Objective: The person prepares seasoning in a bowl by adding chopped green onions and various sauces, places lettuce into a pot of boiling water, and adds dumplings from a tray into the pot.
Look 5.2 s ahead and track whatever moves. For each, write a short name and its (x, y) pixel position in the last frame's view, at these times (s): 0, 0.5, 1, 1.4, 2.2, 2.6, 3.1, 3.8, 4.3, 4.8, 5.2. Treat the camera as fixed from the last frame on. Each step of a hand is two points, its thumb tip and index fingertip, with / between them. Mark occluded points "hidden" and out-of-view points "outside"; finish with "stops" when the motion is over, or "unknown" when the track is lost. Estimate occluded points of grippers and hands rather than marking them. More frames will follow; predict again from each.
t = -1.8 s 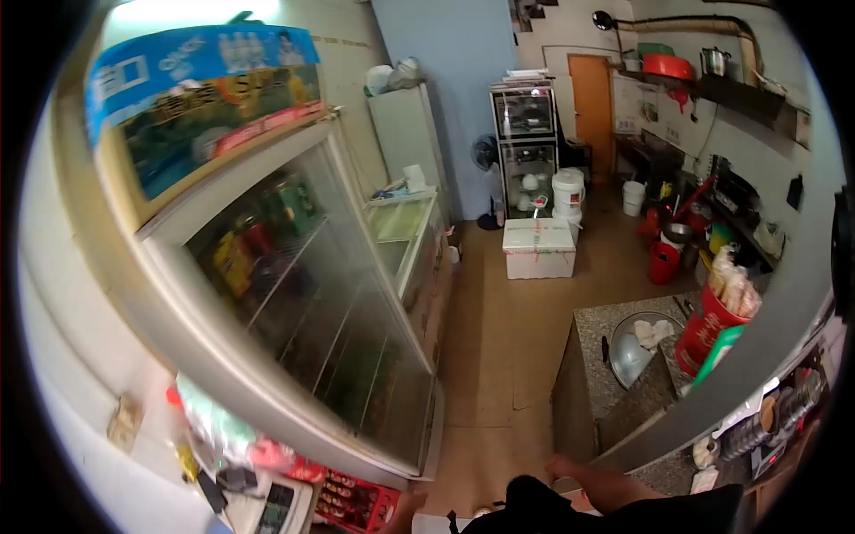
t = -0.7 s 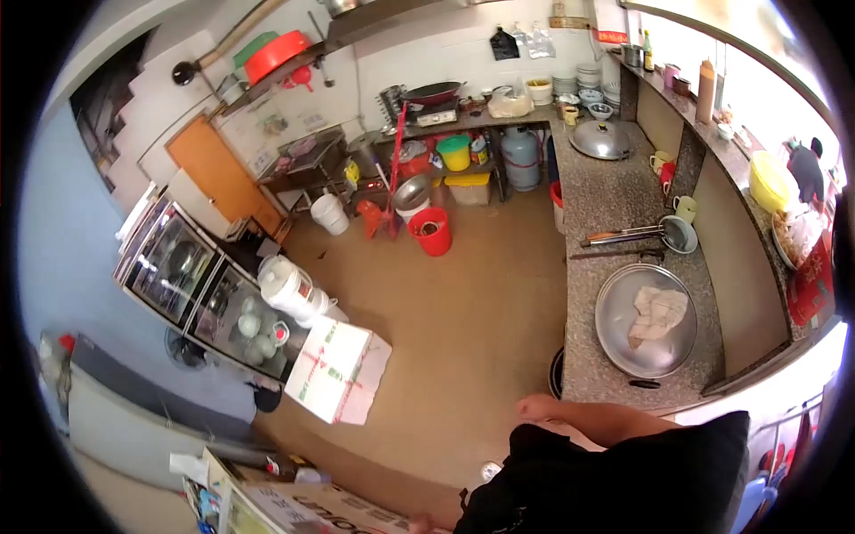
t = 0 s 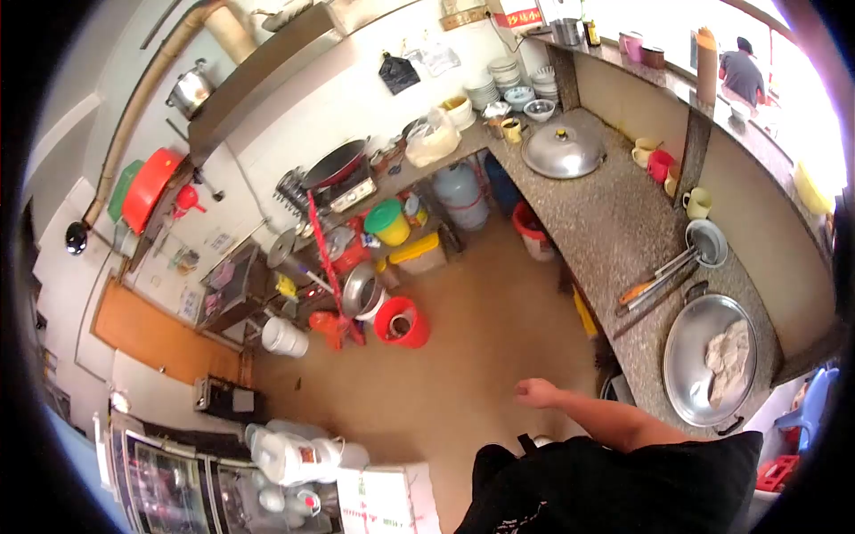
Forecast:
white bowl: hidden hidden (478, 76) (478, 76) (480, 76) (499, 79) (607, 193) (621, 192) stops
yellow mug of chopped green onions: (697, 203) (697, 203) (697, 203) (697, 203) (697, 203) (697, 203) (697, 203) (685, 194) (639, 177) (627, 176) (632, 177)
metal spoon with broad handle: hidden hidden hidden hidden hidden hidden hidden hidden (648, 185) (637, 162) (636, 178)
left hand: (471, 493)/(473, 490) (411, 337)/(409, 338) (467, 169)/(468, 168) (466, 83)/(468, 84) (470, 78)/(470, 77) (484, 87)/(488, 81) (588, 185)/(597, 183) (613, 178)/(620, 168) (620, 165)/(620, 165) (614, 164)/(612, 171) (618, 165)/(617, 171)
right hand: (516, 400)/(518, 392) (530, 283)/(538, 280) (525, 182)/(530, 182) (537, 139)/(541, 138) (544, 165)/(550, 169) (605, 186)/(611, 189) (694, 201)/(698, 211) (684, 194)/(690, 198) (637, 179)/(645, 182) (639, 167)/(641, 168) (641, 184)/(639, 184)

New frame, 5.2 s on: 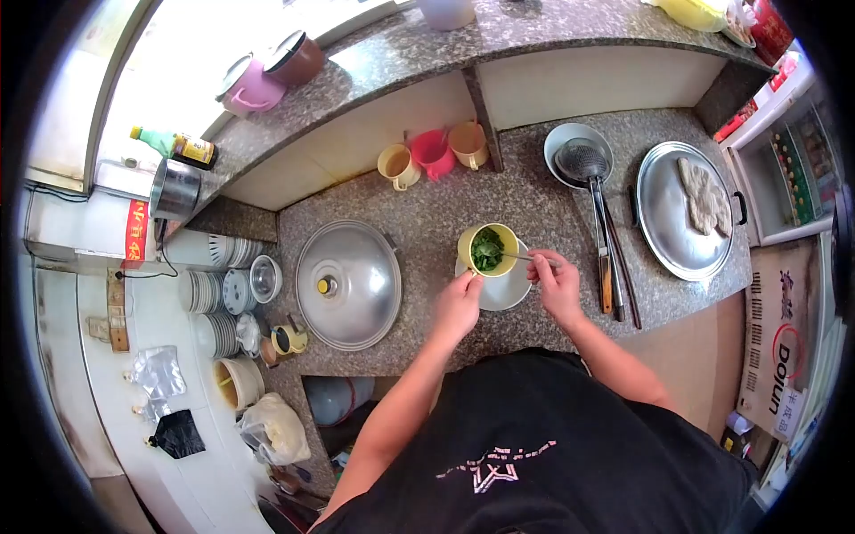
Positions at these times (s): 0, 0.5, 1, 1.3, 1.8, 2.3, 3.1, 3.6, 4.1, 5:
yellow mug of chopped green onions: (488, 250) (494, 249) (440, 257) (482, 244) (481, 249) (483, 256) (483, 253) (439, 251) (520, 193) (517, 132)
metal spoon with broad handle: (514, 256) (520, 258) (516, 260) (516, 242) (510, 251) (512, 268) (508, 263) (510, 254) (538, 198) (531, 114)
orange mug of white seasoning: (468, 144) (468, 144) (468, 144) (468, 144) (468, 144) (468, 144) (468, 144) (468, 144) (468, 144) (474, 207)
left hand: (477, 276)/(477, 277) (486, 277)/(485, 278) (438, 281)/(437, 284) (469, 269)/(469, 268) (468, 274)/(465, 276) (476, 285)/(474, 285) (470, 282)/(469, 278) (439, 275)/(436, 276) (503, 216)/(501, 212) (469, 229)/(471, 233)
right hand: (535, 259)/(526, 258) (546, 258)/(534, 258) (545, 265)/(536, 263) (540, 244)/(531, 243) (533, 248)/(524, 249) (536, 265)/(525, 265) (529, 259)/(521, 259) (540, 260)/(533, 258) (534, 206)/(539, 195) (500, 206)/(502, 191)

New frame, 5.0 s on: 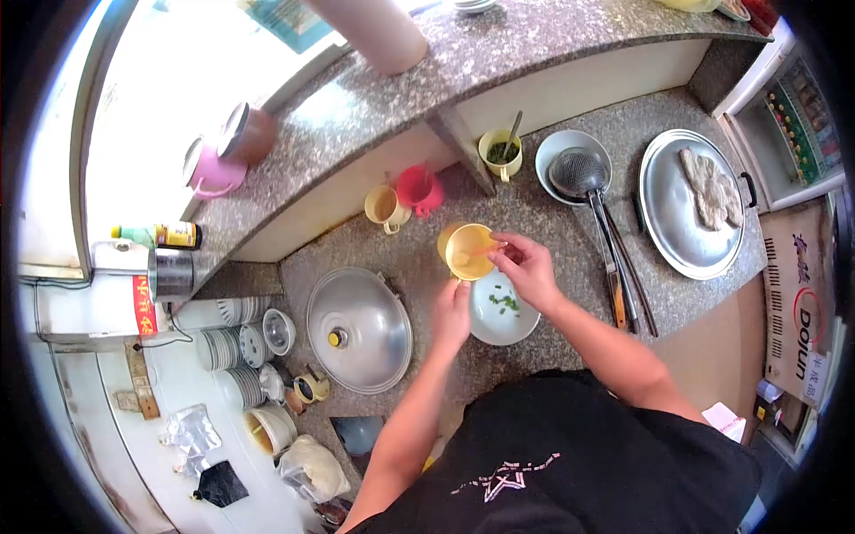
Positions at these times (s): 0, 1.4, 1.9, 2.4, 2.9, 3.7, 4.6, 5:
orange mug of white seasoning: (468, 250) (493, 277) (489, 275) (493, 280) (480, 298) (456, 308) (480, 306) (458, 268)
small pink plastic spoon: (482, 251) (499, 310) (516, 301) (503, 299) (504, 298) (507, 311) (505, 306) (474, 259)
left hand: (465, 281)/(468, 282) (487, 315)/(491, 313) (486, 308)/(487, 308) (487, 312)/(487, 312) (476, 330)/(476, 325) (459, 338)/(457, 338) (475, 336)/(473, 333) (453, 294)/(459, 299)
right hand: (493, 256)/(493, 237) (517, 323)/(512, 315) (541, 304)/(531, 302) (522, 304)/(518, 297) (533, 293)/(523, 295) (539, 308)/(528, 309) (528, 301)/(520, 300) (538, 292)/(540, 269)

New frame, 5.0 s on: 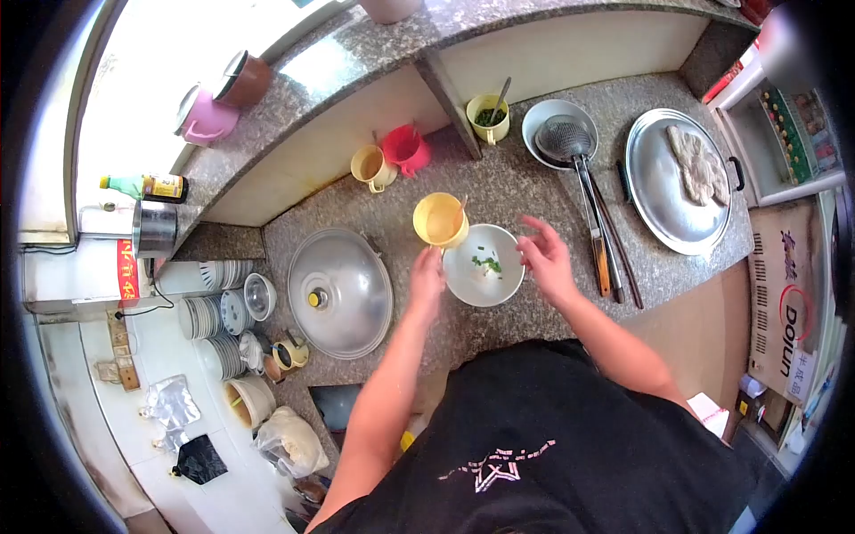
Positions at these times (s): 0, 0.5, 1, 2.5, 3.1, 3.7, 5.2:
orange mug of white seasoning: (441, 220) (440, 135) stops
red plastic mug: (406, 150) (406, 150) (407, 161) (423, 267) (432, 244) (410, 162) (406, 150)
small metal spoon: hidden (408, 138) (407, 149) (489, 272) (440, 256) hidden hidden
yellow mug of amber sauce: (373, 167) (373, 167) (373, 167) (373, 167) (373, 167) (373, 167) (450, 263)
thin metal spoon: (375, 140) (375, 140) (375, 140) (375, 140) (375, 140) (375, 140) (471, 255)
left hand: (435, 245)/(440, 252) (440, 160)/(444, 161) (410, 182)/(413, 188) (422, 293)/(422, 288) (425, 271)/(431, 271) (407, 179)/(413, 182) (439, 291)/(447, 298)
right hand: (521, 243)/(523, 222) (560, 258)/(557, 256) (524, 238)/(521, 234) (525, 273)/(519, 265) (463, 258)/(458, 242) (560, 272)/(559, 264) (493, 246)/(487, 243)

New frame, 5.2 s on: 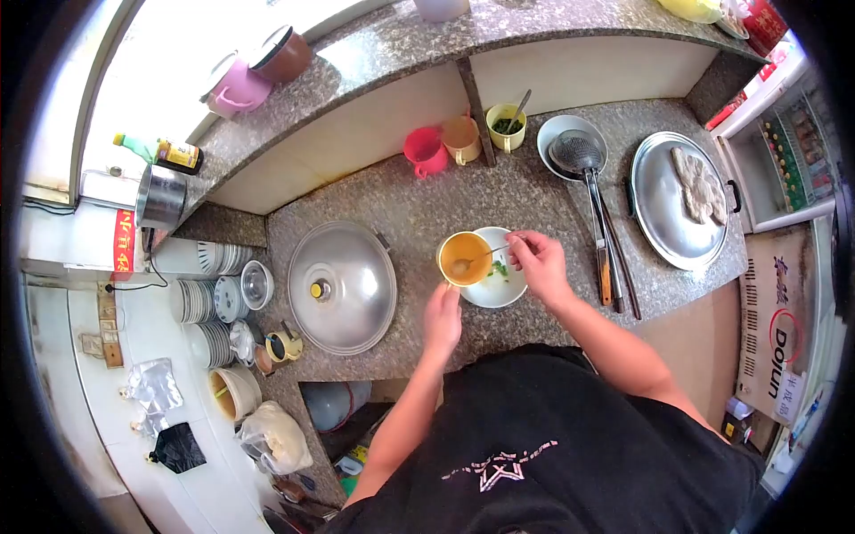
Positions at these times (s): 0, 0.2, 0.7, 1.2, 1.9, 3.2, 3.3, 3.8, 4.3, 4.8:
yellow mug of amber sauce: (465, 259) (459, 263) (450, 264) (447, 264) (420, 236) (386, 168) stops
thin metal spoon: (482, 255) (492, 259) (481, 257) (495, 263) (433, 229) (392, 141) stops
left hand: (453, 285)/(460, 292) (450, 288)/(456, 293) (439, 291)/(443, 294) (439, 289)/(444, 295) (412, 262)/(414, 271) (373, 252)/(362, 243) (353, 294)/(344, 287) (316, 374)/(316, 366) (300, 395)/(300, 391) (282, 365)/(281, 367)
right hand: (511, 243)/(504, 240) (533, 241)/(524, 243) (515, 254)/(508, 250) (536, 248)/(527, 248) (504, 253)/(502, 240) (557, 264)/(554, 260) (543, 269)/(540, 265) (312, 305)/(312, 297) (302, 361)/(301, 352) (473, 393)/(478, 385)

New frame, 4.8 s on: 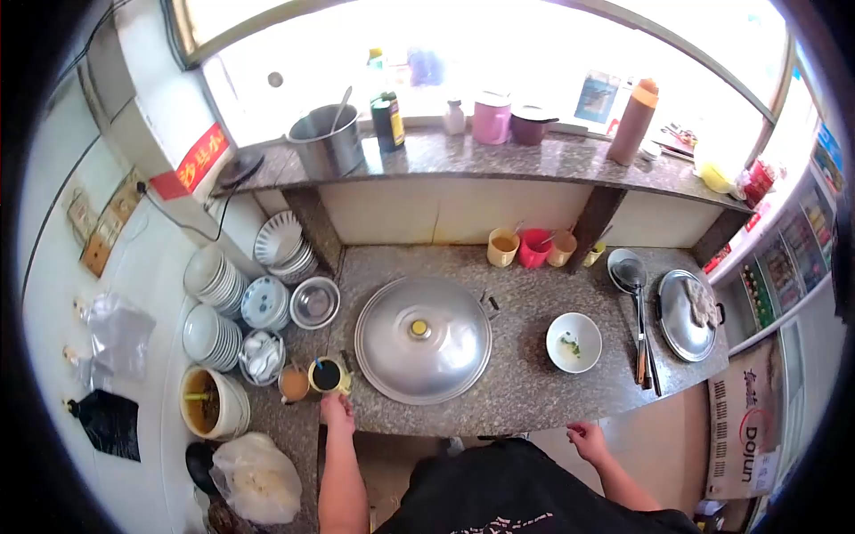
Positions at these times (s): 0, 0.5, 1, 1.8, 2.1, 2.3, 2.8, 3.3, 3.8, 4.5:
yellow mug of soy sauce: (329, 375) (328, 375) (352, 404) (543, 365) (565, 349) (568, 345) (551, 350) (537, 361) (528, 377) (381, 421)
blue-handled spoon: (319, 366) (325, 366) (374, 397) (631, 329) (651, 313) (654, 309) (654, 304) (643, 310) (663, 326) (400, 433)
left hand: (338, 392)/(336, 394) (339, 386)/(346, 390) (375, 422)/(380, 426) (562, 383)/(566, 393) (583, 365)/(586, 376) (586, 360)/(589, 370) (575, 362)/(575, 370) (561, 374)/(563, 384) (555, 394)/(558, 401) (392, 445)/(404, 453)
right hand: (567, 432)/(568, 426) (569, 438)/(570, 432) (580, 405)/(578, 399) (584, 339)/(579, 333) (618, 322)/(615, 323) (624, 323)/(621, 322) (632, 316)/(627, 318) (629, 326)/(626, 324) (597, 360)/(594, 351) (573, 410)/(571, 404)

